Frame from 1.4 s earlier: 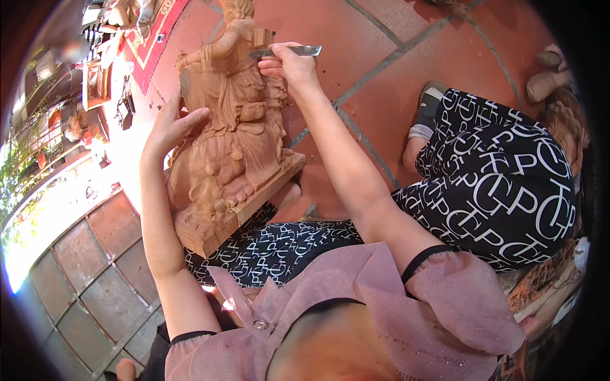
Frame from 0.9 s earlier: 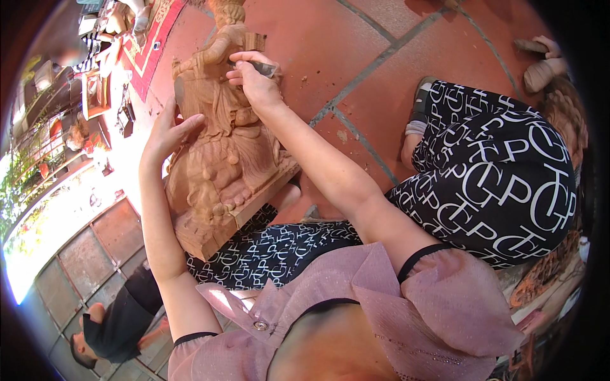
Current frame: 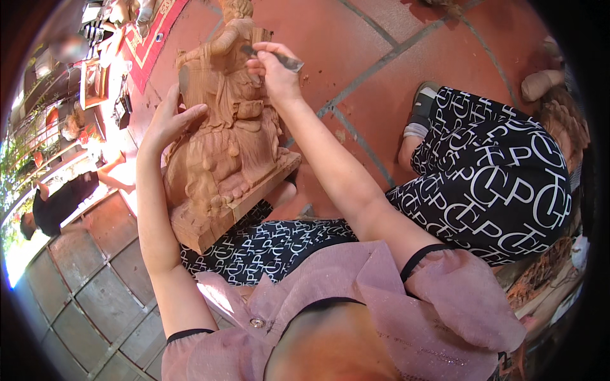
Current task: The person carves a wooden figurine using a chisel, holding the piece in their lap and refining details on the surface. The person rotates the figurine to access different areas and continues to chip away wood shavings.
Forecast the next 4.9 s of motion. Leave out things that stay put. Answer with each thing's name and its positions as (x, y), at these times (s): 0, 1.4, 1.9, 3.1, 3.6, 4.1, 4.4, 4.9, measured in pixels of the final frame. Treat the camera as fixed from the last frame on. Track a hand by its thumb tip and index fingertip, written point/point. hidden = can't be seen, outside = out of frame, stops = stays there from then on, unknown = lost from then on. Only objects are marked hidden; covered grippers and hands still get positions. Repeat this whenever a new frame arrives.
flat metal chisel: (274, 58) (258, 71) (265, 58) (265, 60) (265, 59) (272, 60) (268, 57) (258, 69)
right hand: (261, 50)/(255, 47) (247, 63)/(240, 57) (257, 53)/(250, 49) (253, 57)/(246, 52) (255, 53)/(251, 48) (262, 55)/(257, 50) (258, 51)/(253, 46) (246, 67)/(239, 65)

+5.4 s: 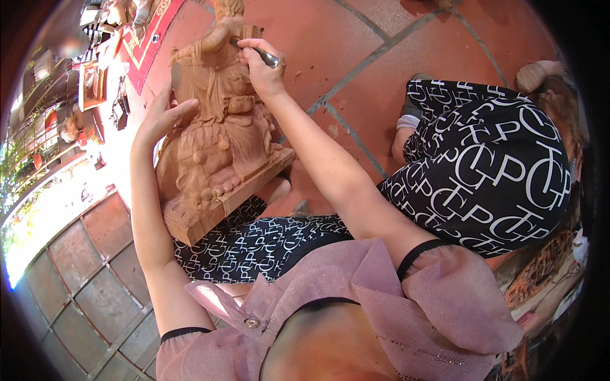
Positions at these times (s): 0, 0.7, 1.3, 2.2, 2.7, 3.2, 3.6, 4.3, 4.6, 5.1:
flat metal chisel: (257, 52) (248, 65) (253, 64) (249, 58) (251, 63) (260, 61) (256, 58) (252, 56) (254, 53) (251, 60)
right hand: (246, 49)/(240, 45) (235, 62)/(226, 55) (242, 59)/(234, 55) (233, 51)/(230, 50) (238, 53)/(228, 55) (240, 52)/(232, 55) (242, 51)/(235, 56) (238, 47)/(235, 51) (238, 44)/(236, 48) (233, 48)/(231, 53)

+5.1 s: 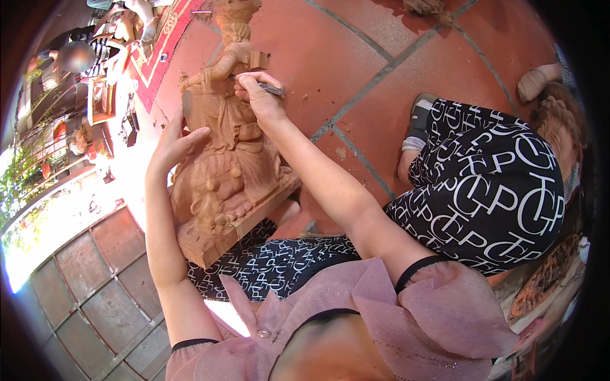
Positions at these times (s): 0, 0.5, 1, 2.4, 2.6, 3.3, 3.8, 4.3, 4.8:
right hand: (242, 74)/(240, 79) (251, 72)/(248, 75) (256, 78)/(251, 81) (251, 82)/(250, 80) (248, 77)/(248, 73) (247, 77)/(251, 76) (244, 79)/(249, 79) (253, 80)/(255, 79) (260, 70)/(246, 79)

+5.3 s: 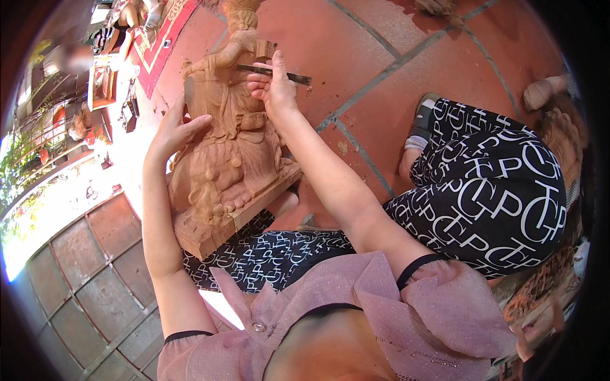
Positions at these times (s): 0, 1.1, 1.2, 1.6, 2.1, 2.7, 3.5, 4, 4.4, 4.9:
flat metal chisel: (274, 73) (264, 79) (270, 76) (259, 61) (264, 65) (253, 56) (269, 40) (276, 34) (290, 17) (270, 25)
left hand: (209, 117)/(195, 93) (208, 119)/(197, 93) (209, 121)/(197, 94) (211, 124)/(194, 94) (211, 123)/(196, 96) (216, 117)/(200, 102) (214, 122)/(200, 96) (214, 121)/(200, 106) (216, 121)/(199, 102) (211, 134)/(196, 110)
right hand: (281, 50)/(255, 67) (253, 68)/(244, 70) (262, 64)/(251, 67) (238, 56)/(237, 54) (237, 60)/(239, 60) (229, 56)/(230, 59) (242, 45)/(241, 49) (248, 39)/(246, 44) (260, 28)/(267, 36) (243, 37)/(251, 39)

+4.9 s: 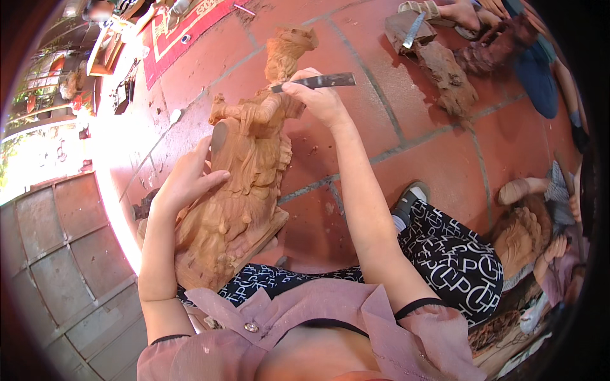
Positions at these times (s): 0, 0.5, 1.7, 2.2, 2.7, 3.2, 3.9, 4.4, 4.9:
flat metal chisel: (315, 82) (301, 80) (275, 94) (292, 79) (287, 79) (318, 73) (292, 82) (277, 87) (298, 78)
right hand: (284, 85)/(290, 87) (270, 92)/(275, 88) (258, 95)/(263, 98) (270, 83)/(274, 93) (259, 90)/(263, 89) (296, 70)/(298, 82) (265, 91)/(268, 94) (258, 95)/(263, 90) (267, 89)/(270, 86)

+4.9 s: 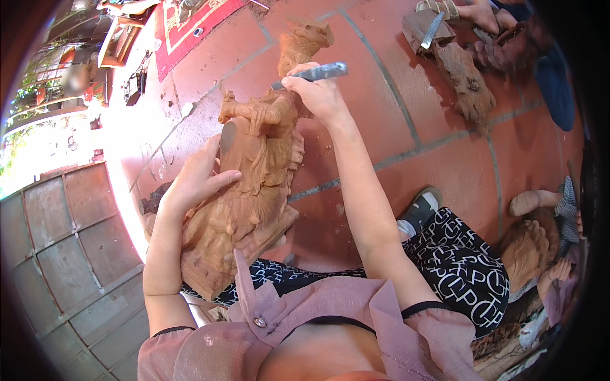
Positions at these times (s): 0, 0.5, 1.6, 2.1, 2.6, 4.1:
light brown carved wooden figurine: (250, 183) (246, 170) (240, 177) (245, 182) (241, 184) (244, 173)
flat metal chisel: (311, 74) (361, 80) (304, 91) (309, 76) (293, 78) hidden
left hand: (237, 176)/(223, 138) (236, 186)/(218, 125) (231, 191)/(218, 133) (233, 175)/(221, 131) (234, 172)/(223, 132) (220, 171)/(219, 144)
right hand: (278, 86)/(281, 82) (342, 74)/(341, 78) (283, 97)/(287, 95) (280, 83)/(282, 84) (274, 85)/(277, 88) (252, 182)/(250, 180)

